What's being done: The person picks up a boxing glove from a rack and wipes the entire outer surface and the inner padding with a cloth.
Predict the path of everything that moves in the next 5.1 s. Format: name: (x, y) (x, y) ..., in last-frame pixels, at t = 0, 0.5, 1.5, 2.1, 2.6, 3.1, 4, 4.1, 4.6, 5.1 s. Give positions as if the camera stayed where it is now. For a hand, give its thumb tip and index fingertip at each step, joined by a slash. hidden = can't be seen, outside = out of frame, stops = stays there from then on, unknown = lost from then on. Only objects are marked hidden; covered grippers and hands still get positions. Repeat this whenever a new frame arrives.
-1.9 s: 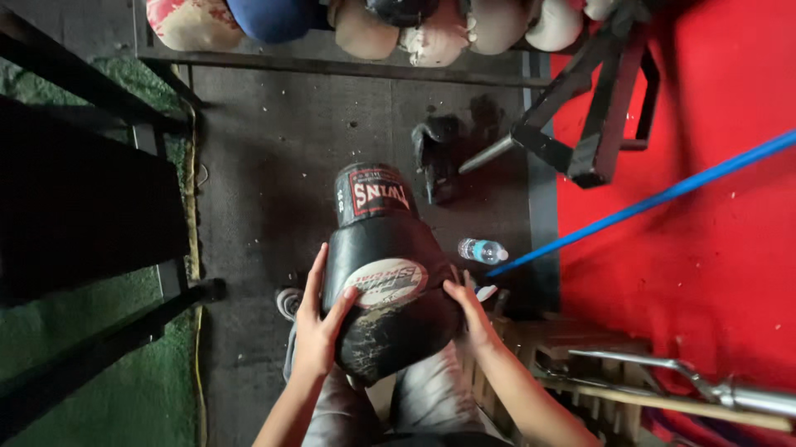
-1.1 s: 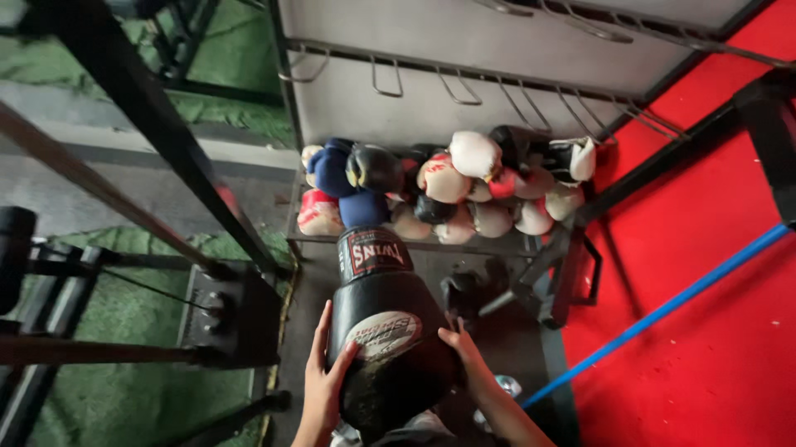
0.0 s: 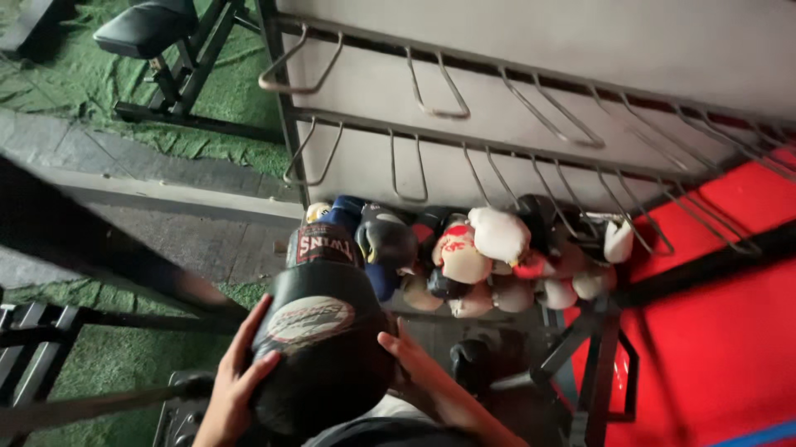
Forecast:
black Twins boxing glove with scuffed knuckles: (320, 333) (298, 269) (310, 174) (310, 181) (302, 192) stops
pinkish-beige cloth: hidden hidden hidden (363, 214) (413, 331) (469, 352) (444, 357) (436, 362) (433, 274) (423, 243)
left hand: (276, 360)/(267, 305) (255, 266)/(251, 227) (288, 151)/(289, 136) (256, 162)/(268, 157) (273, 221)/(282, 222) (354, 285)/(365, 282) (355, 328)/(365, 322) (352, 330)/(362, 325) (377, 264)/(354, 260) (395, 218)/(363, 215)
right hand: (381, 343)/(379, 326) (360, 280)/(373, 274) (333, 147)/(359, 171) (366, 185)/(355, 188) (442, 320)/(438, 325) (486, 348)/(470, 353) (448, 353)/(450, 366) (441, 355)/(446, 364) (435, 258)/(447, 264) (419, 221)/(437, 225)

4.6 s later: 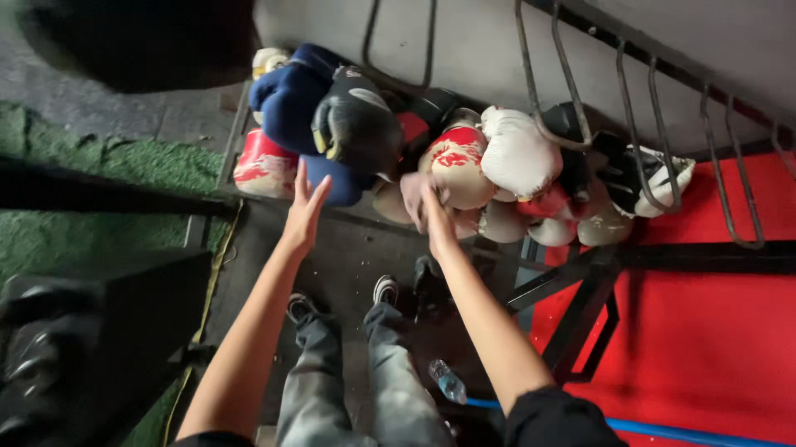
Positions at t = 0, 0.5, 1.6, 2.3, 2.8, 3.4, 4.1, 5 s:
black Twins boxing glove with frayed cuff: (358, 124) (368, 128) (361, 264) (438, 334) outside outside outside outside
pinkish-beige cloth: (415, 199) (413, 147) (415, 244) (510, 341) outside outside outside outside
left hand: (332, 178)/(302, 160) (374, 105)/(326, 87) (349, 294)/(308, 276) (395, 356)/(379, 315) outside/(315, 436) outside outside outside
right hand: (424, 180)/(438, 187) (413, 114)/(438, 124) (405, 240)/(382, 263) (495, 352)/(478, 306) outside/(424, 420) outside/(469, 433) outside outside

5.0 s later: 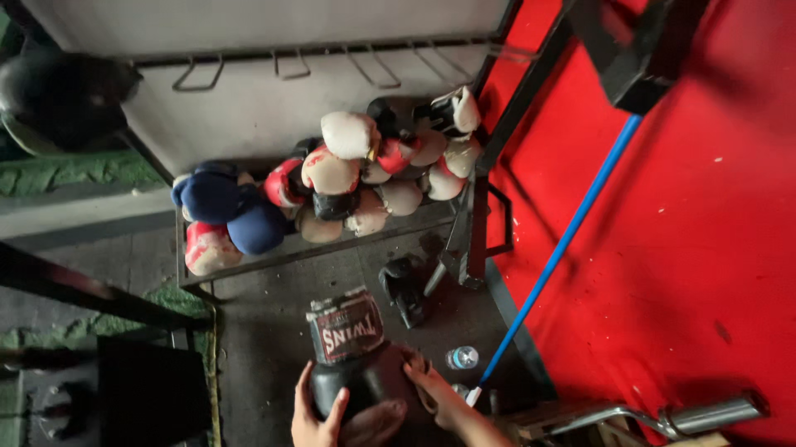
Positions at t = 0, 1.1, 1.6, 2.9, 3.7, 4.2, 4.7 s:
black Twins boxing glove with frayed cuff: (358, 379) outside outside outside outside outside outside
pinkish-beige cloth: (419, 375) outside outside outside outside outside outside
left hand: (347, 399)/(311, 372) outside outside outside outside outside outside
right hand: (407, 374)/(399, 360) outside outside outside outside outside outside

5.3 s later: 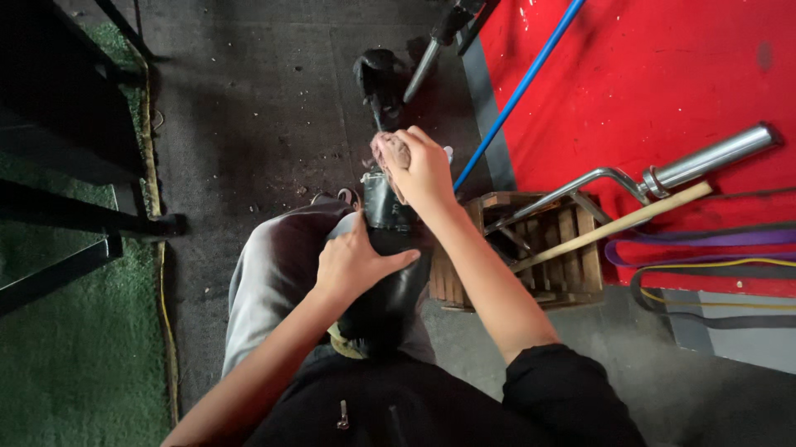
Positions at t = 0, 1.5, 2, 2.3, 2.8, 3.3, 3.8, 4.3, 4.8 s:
black Twins boxing glove with frayed cuff: (383, 267) (344, 281) (342, 288) (341, 289) (323, 294) (334, 280) (330, 288) (311, 289) (346, 297)
pinkish-beige cloth: (392, 156) (358, 178) (363, 229) (371, 219) (351, 236) (380, 194) (363, 201) (359, 216) (368, 201)
left hand: (418, 265)/(366, 223) (361, 295)/(326, 228) (350, 233)/(347, 220) (344, 248)/(335, 236) (336, 231)/(326, 217) (340, 247)/(301, 186) (344, 251)/(331, 220) (269, 260)/(287, 223) (319, 289)/(330, 233)
right hand: (378, 154)/(387, 150) (366, 166)/(354, 157) (332, 269)/(343, 223) (399, 212)/(367, 211) (321, 273)/(349, 204) (373, 227)/(374, 184) (350, 236)/(364, 213) (358, 253)/(352, 261) (372, 206)/(386, 181)

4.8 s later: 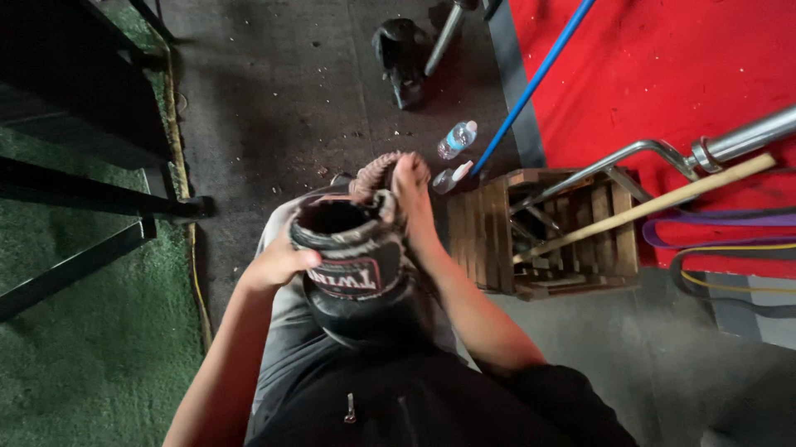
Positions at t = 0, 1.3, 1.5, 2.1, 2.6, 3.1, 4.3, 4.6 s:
black Twins boxing glove with frayed cuff: (361, 276) (372, 252) (392, 253) (383, 250) (400, 230) (395, 241) (374, 240) (396, 248)
pinkish-beige cloth: (383, 176) (428, 187) (431, 196) (419, 176) (456, 238) (450, 223) (432, 255) (451, 217)
left hand: (332, 267)/(345, 211) (342, 209)/(350, 193) (392, 212)/(378, 199) (369, 257)/(342, 163) (417, 189)/(369, 151) (408, 204)/(366, 171) (391, 195)/(354, 215) (394, 208)/(359, 227)
right hand: (386, 182)/(403, 155) (454, 203)/(445, 181) (407, 216)/(423, 166) (455, 187)/(433, 182) (432, 251)/(446, 207) (440, 203)/(434, 194) (410, 311)/(394, 288) (438, 255)/(424, 220)

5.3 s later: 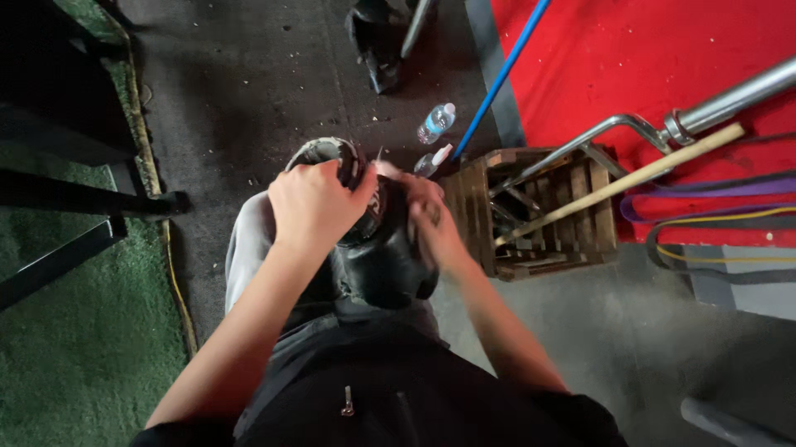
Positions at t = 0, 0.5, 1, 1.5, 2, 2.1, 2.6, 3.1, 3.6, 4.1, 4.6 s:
black Twins boxing glove with frayed cuff: (373, 233) (381, 222) (378, 203) (356, 184) (366, 211) (356, 204) (356, 225) (331, 220) (332, 254) (353, 279) (354, 281)
pinkish-beige cloth: (420, 205) (430, 200) (427, 189) (409, 198) (413, 182) (416, 187) (417, 203) (388, 204) (388, 217) (392, 231) (453, 224)
left hand: (373, 182)/(334, 195) (394, 192)/(352, 184) (374, 163)/(335, 169) (352, 157)/(315, 166) (339, 181)/(297, 198) (329, 176)/(287, 191) (329, 208)/(289, 223) (302, 208)/(264, 234) (306, 241)/(274, 263) (333, 304)/(282, 322) (309, 301)/(266, 328)
right hand: (400, 208)/(414, 184) (414, 225)/(402, 190) (409, 196)/(414, 172) (375, 255)/(381, 210) (398, 170)/(405, 199) (391, 200)/(393, 191) (394, 194)/(408, 211) (367, 265)/(364, 216) (368, 225)/(366, 203) (368, 247)/(378, 223) (427, 310)/(425, 271)

